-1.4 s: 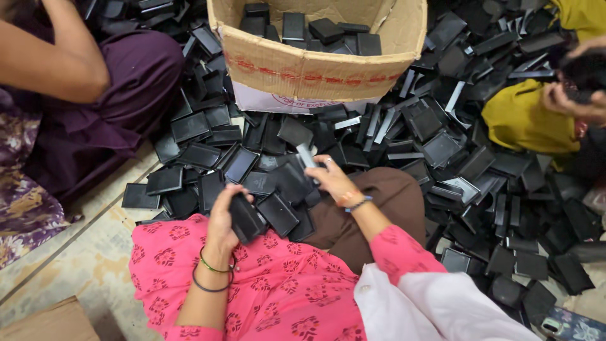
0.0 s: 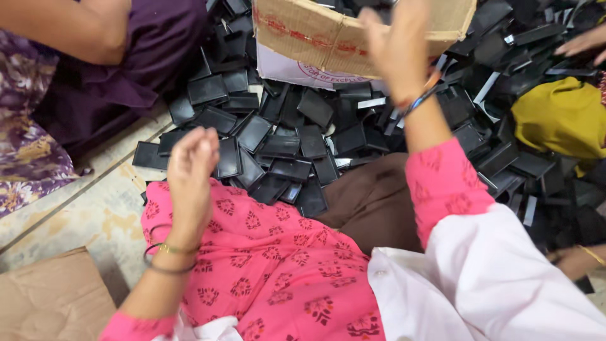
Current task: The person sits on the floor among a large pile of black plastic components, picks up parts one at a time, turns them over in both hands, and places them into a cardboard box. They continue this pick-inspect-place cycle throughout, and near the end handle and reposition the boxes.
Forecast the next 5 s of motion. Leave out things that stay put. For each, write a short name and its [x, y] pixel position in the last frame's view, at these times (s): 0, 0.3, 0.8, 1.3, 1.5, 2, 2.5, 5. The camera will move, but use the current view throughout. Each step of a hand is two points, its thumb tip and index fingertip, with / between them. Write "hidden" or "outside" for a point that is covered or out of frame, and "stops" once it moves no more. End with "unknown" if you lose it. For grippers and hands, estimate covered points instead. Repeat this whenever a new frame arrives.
white and brown cardboard box with red tape: [355, 40] [355, 40] [355, 40] [355, 40] [355, 40] [355, 40] [355, 40] outside
black plastic case: hidden [265, 194] [248, 191] [280, 189] [275, 178] [274, 168] outside hidden
black plastic case half: [291, 170] [291, 170] [273, 152] [288, 150] [289, 152] hidden hidden hidden
left hand: [205, 149]/[204, 135] [243, 212]/[244, 203] [230, 169]/[227, 159] [282, 151]/[287, 148] [251, 143]/[270, 139] [276, 155]/[262, 134] [291, 85]/[269, 48] outside
right hand: [354, 11]/outside [291, 192]/[293, 185] [280, 162]/[280, 156] [291, 179]/[301, 144] [290, 180]/[293, 147] [289, 177]/[285, 155] outside outside

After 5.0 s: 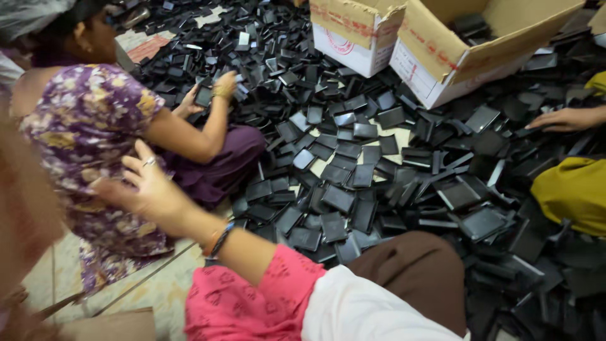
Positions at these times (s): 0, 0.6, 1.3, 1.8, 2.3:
white and brown cardboard box with red tape: [21, 208] [303, 9] [294, 82] [321, 90] [400, 169]
left hand: outside [236, 23]/[260, 19] unknown
right hand: [97, 191]/[127, 138] [339, 29]/[313, 25] [311, 95]/[308, 96] [352, 158]/[349, 156] [464, 258]/[450, 246]

